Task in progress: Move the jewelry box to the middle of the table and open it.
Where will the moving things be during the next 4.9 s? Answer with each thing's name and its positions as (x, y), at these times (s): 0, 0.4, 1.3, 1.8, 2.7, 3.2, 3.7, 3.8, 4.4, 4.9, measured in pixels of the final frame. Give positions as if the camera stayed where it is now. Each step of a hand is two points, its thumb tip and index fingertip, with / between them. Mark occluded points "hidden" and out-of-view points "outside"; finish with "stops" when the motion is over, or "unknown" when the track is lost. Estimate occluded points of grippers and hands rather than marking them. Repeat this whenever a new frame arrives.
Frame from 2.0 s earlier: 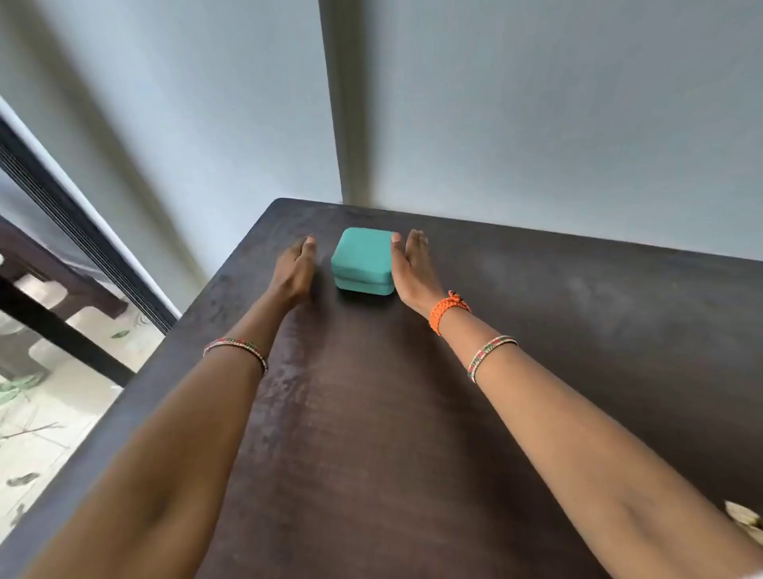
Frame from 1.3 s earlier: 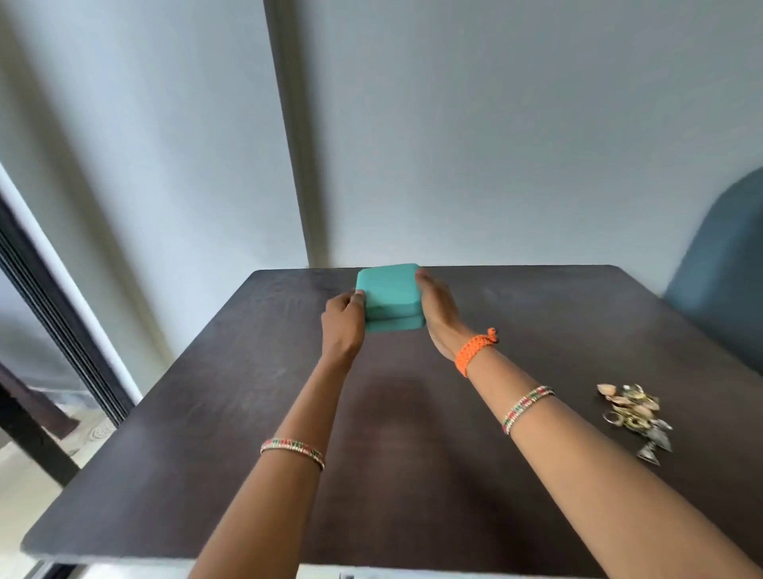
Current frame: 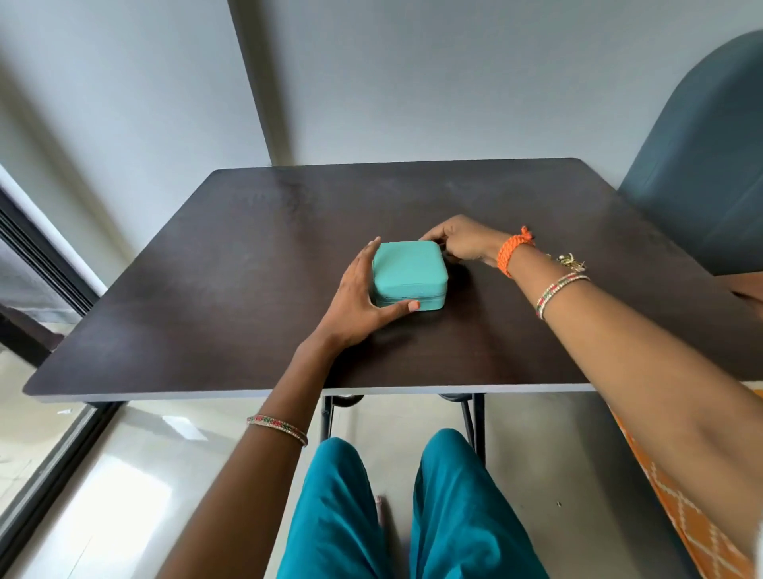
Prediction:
left hand: (416, 301)/(379, 240) (407, 296)/(383, 252) (409, 295)/(384, 262) (395, 310)/(368, 268) (376, 309)/(375, 318) (353, 249)/(355, 248) (374, 248)/(379, 240) (366, 267)/(374, 237) (400, 307)/(379, 246) (400, 311)/(374, 240)
right hand: (454, 251)/(418, 250) (449, 257)/(426, 254) (454, 302)/(451, 297) (425, 285)/(415, 282) (430, 282)/(419, 264) (431, 290)/(417, 270) (431, 287)/(419, 265) (432, 291)/(420, 264) (437, 293)/(425, 266) (435, 250)/(431, 224)

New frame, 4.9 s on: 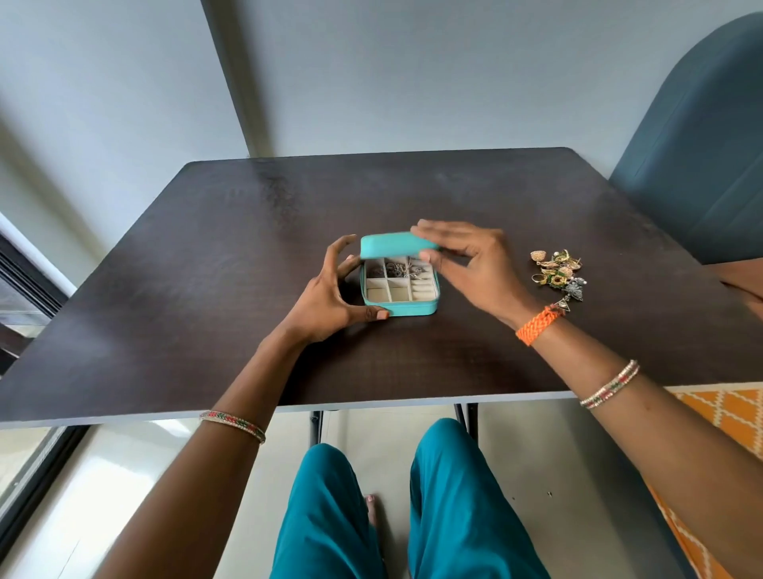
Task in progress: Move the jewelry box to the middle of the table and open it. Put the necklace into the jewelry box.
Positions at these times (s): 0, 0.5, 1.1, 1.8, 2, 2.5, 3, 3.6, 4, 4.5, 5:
turquoise jewelry box: (399, 276) (399, 255) stops
short plain silver chain: hidden (375, 270) (375, 270) (375, 270) (375, 270) (373, 265) (371, 259) (377, 234) (362, 242) (380, 235) (477, 257)
left hand: (389, 316)/(360, 240) (388, 313)/(363, 244) (388, 316)/(356, 253) (364, 264)/(353, 258) (356, 264)/(353, 261) (343, 272)/(351, 270) (337, 243)/(347, 236) (357, 242)/(363, 250) (300, 226)/(306, 232) (316, 262)/(316, 256) (413, 206)/(414, 201)
right hand: (425, 251)/(420, 223) (434, 194)/(425, 187) (438, 240)/(423, 230) (401, 248)/(397, 248) (385, 257)/(382, 259) (377, 259)/(373, 262) (367, 234)/(370, 237) (402, 187)/(400, 192) (419, 198)/(419, 208) (482, 188)/(466, 204) (545, 290)/(539, 298)

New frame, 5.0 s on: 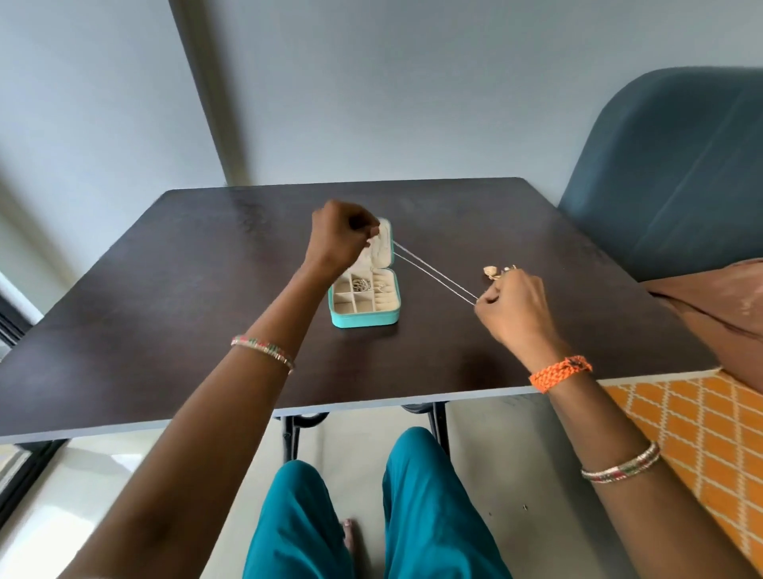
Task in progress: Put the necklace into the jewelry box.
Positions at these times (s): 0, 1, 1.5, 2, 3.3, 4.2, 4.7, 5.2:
short plain silver chain: (432, 271) (452, 285) (457, 291) stops
long silver necklace with oval pendant: (361, 284) hidden hidden hidden (364, 287) (361, 278) (359, 273) (333, 213)
left hand: (377, 227)/(378, 224) (434, 255)/(434, 251) (436, 251)/(437, 249) (444, 227)/(447, 230) (309, 291)/(318, 293) (306, 288)/(317, 291) (307, 289)/(318, 292) (334, 209)/(341, 217)
right hand: (493, 300)/(489, 307) (471, 325)/(469, 320) (478, 331)/(477, 318) (484, 304)/(477, 304) (364, 278)/(363, 266) (365, 273)/(365, 269) (356, 262)/(363, 264) (337, 171)/(337, 177)

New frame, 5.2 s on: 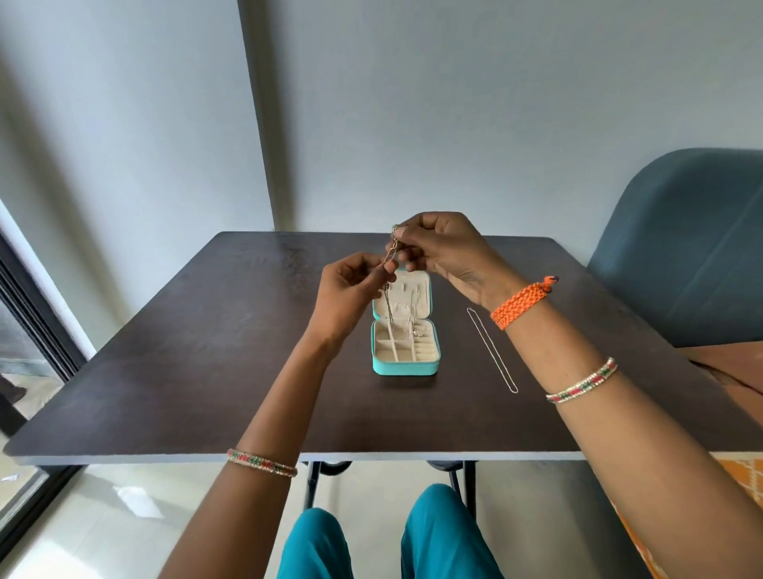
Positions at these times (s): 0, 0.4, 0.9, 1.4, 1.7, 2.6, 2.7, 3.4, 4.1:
long silver necklace with oval pendant: (392, 269) (382, 242) (401, 294) (412, 309) (403, 300) (505, 278) (509, 288) (487, 315) (487, 319)
left hand: (390, 264)/(395, 271) (369, 255)/(380, 258) (329, 298)/(328, 300) (302, 308)/(311, 311) (283, 299)/(291, 299) (409, 234)/(402, 231) (418, 244)/(416, 243) (437, 280)/(431, 266) (437, 276)/(436, 269)
right hand: (396, 231)/(397, 237) (409, 211)/(414, 211) (482, 245)/(478, 241) (508, 277)/(509, 268) (496, 274)/(496, 275) (526, 335)/(513, 337) (519, 345)/(509, 346) (499, 400)/(475, 388) (480, 417)/(469, 382)

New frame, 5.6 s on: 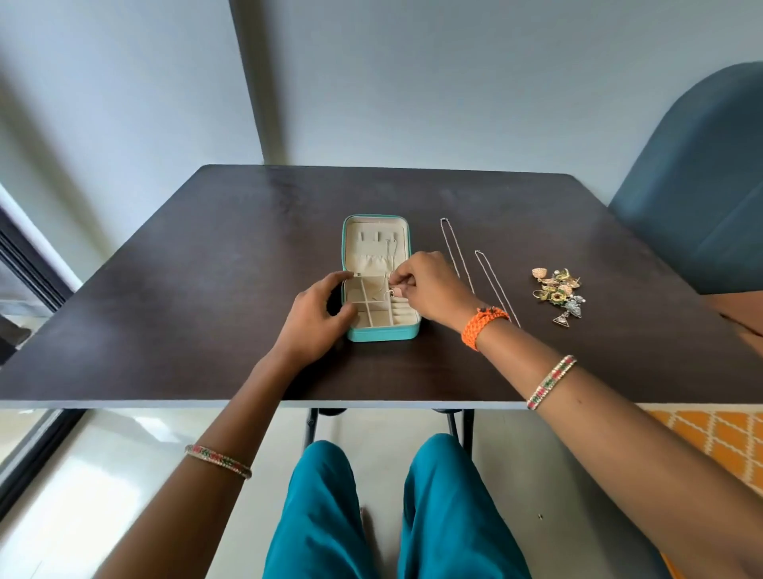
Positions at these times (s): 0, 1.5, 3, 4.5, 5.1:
turquoise jewelry box: (378, 279) (373, 286) (364, 268) (347, 317) (347, 317)
thin necklace with small charm: (392, 265) (394, 202) (426, 228) (422, 260) (385, 338)
left hand: (350, 304)/(352, 275) (347, 306)/(347, 277) (395, 317)/(388, 275) (321, 232)/(335, 246) (360, 264)/(382, 268)
right hand: (400, 287)/(391, 283) (386, 134)/(377, 138) (404, 144)/(393, 152) (526, 236)/(543, 267) (375, 312)/(382, 336)

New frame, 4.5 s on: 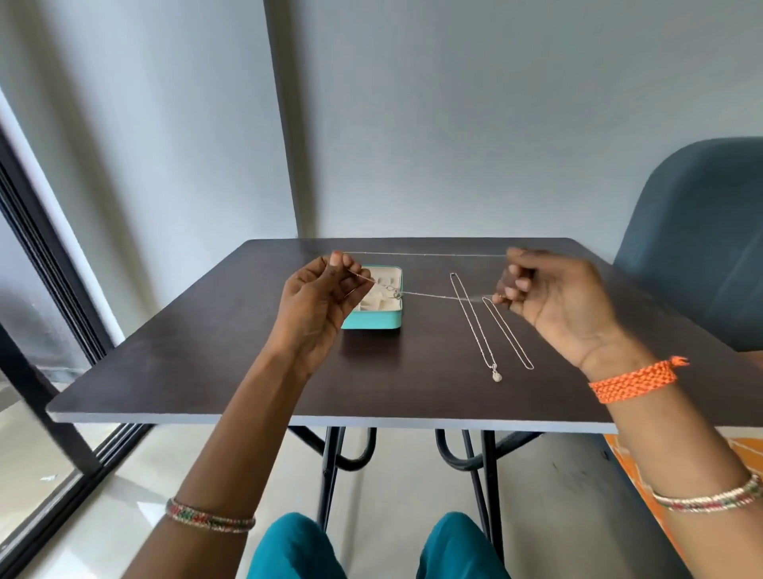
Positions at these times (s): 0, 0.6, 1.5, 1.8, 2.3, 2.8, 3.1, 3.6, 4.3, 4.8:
thin necklace with small charm: (423, 279) (391, 340) (374, 360) (346, 382) (346, 365) (332, 377) (332, 388) (337, 387) (378, 404) (351, 380)
left hand: (341, 256)/(352, 263) (371, 270)/(387, 270) (346, 308)/(351, 310) (330, 312)/(340, 319) (319, 318)/(329, 323) (305, 327)/(328, 320) (334, 349)/(354, 328) (316, 354)/(330, 336) (349, 356)/(375, 360) (291, 329)/(289, 359)
right hand: (506, 253)/(518, 270) (382, 304)/(388, 326) (366, 313)/(367, 335) (338, 341)/(338, 348) (345, 341)/(357, 358) (368, 401)/(384, 403) (339, 376)/(355, 379) (352, 385)/(362, 404) (350, 365)/(355, 369) (372, 384)/(392, 398)

